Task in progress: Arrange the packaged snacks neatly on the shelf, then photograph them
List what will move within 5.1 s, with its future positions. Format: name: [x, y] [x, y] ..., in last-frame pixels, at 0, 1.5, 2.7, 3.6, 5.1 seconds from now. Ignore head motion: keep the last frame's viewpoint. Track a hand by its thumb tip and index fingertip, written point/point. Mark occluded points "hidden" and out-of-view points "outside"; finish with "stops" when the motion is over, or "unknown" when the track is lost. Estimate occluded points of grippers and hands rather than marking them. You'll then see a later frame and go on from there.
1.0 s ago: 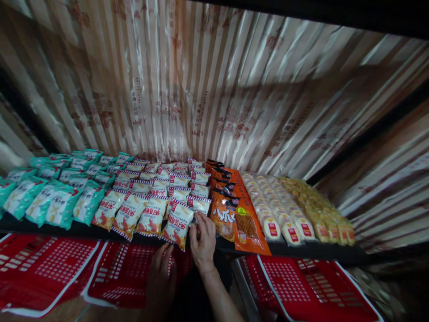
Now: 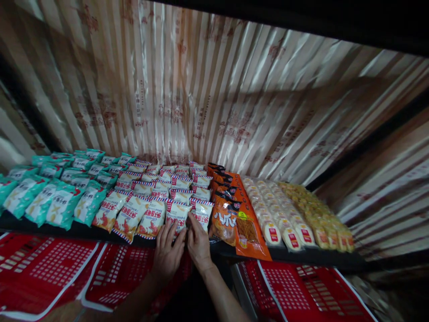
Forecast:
left hand: [180, 242]/[185, 230] [183, 228]/[186, 213] [184, 226]/[189, 212] [185, 227]/[189, 212] [219, 228]/[219, 211]
right hand: [192, 229]/[188, 213] [194, 226]/[199, 210] [193, 226]/[199, 210] [194, 226]/[199, 211] [239, 206]/[235, 207]

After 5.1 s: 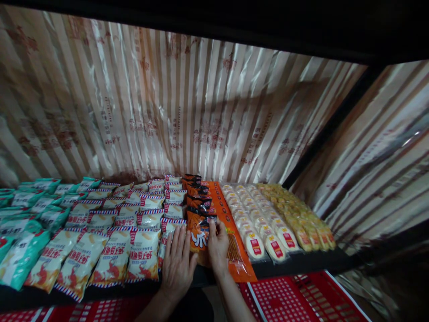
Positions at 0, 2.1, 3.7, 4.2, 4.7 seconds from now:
left hand: [193, 252]/[190, 232] [204, 256]/[201, 236] stops

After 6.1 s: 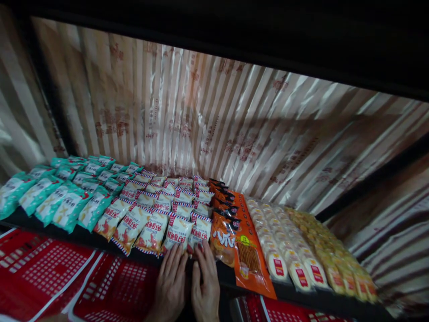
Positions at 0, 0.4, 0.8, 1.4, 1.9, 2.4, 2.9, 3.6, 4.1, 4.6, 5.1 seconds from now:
left hand: [181, 274]/[187, 256] [146, 270]/[151, 252] [146, 266]/[151, 248] [144, 271]/[153, 253] [145, 269]/[154, 251] [144, 269]/[154, 250] [144, 272]/[156, 249] [151, 276]/[153, 249] [154, 271]/[158, 249] [155, 264]/[161, 246] [141, 294]/[148, 253]
right hand: [196, 266]/[196, 248] [175, 266]/[172, 246] [172, 265]/[170, 244] [170, 261]/[169, 242] [171, 262]/[170, 244] [171, 262]/[170, 243] [172, 261]/[170, 242] [167, 261]/[164, 241] [162, 274]/[163, 251] [155, 270]/[155, 254] [155, 271]/[156, 252]

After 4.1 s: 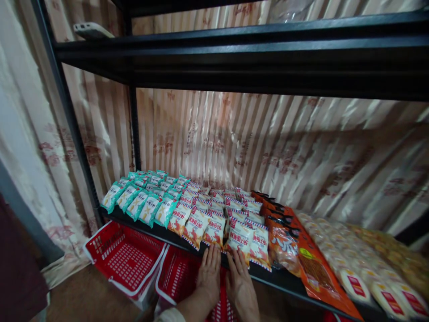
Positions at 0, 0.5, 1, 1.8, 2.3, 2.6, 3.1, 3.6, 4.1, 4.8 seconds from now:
left hand: [222, 272]/[222, 252] [220, 266]/[222, 251] [219, 287]/[214, 254] [186, 241]/[186, 232] [189, 248]/[195, 248] [188, 247]/[195, 244] [187, 246]/[192, 249] [182, 259]/[186, 260] [166, 264]/[168, 268] [141, 269]/[144, 275]
right hand: [231, 274]/[227, 254] [221, 272]/[217, 258] [223, 272]/[219, 256] [223, 277]/[217, 256] [202, 263]/[195, 244] [200, 262]/[196, 245] [197, 262]/[195, 248] [196, 260]/[194, 245] [192, 259]/[192, 242] [171, 258]/[172, 244]

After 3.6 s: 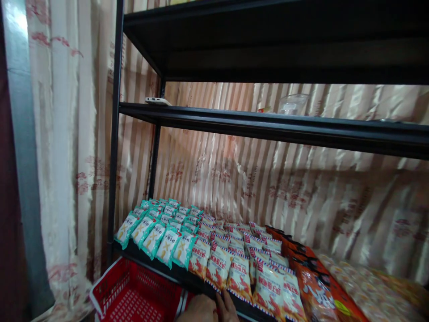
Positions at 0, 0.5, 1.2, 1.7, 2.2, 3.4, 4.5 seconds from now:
left hand: [213, 312]/[214, 314] [198, 320]/outside outside [131, 286]/[140, 272] [146, 266]/[157, 246] [151, 230]/[152, 217] [147, 228]/[149, 216]
right hand: [220, 315]/[215, 294] [218, 314]/[214, 289] [196, 312]/[194, 292] [175, 281]/[174, 263] [172, 261]/[172, 244] [161, 219]/[158, 214] [160, 208]/[159, 208]

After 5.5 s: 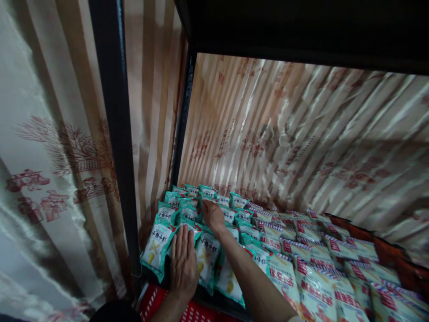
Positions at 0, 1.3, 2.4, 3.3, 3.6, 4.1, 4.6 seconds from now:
left hand: [190, 250]/[193, 231] [211, 262]/[208, 238] [210, 259]/[207, 236] stops
right hand: [204, 205]/[201, 202] [206, 206]/[204, 199] [204, 201]/[204, 192] [201, 197]/[203, 193] [200, 197]/[203, 196] [200, 197]/[204, 197] unknown

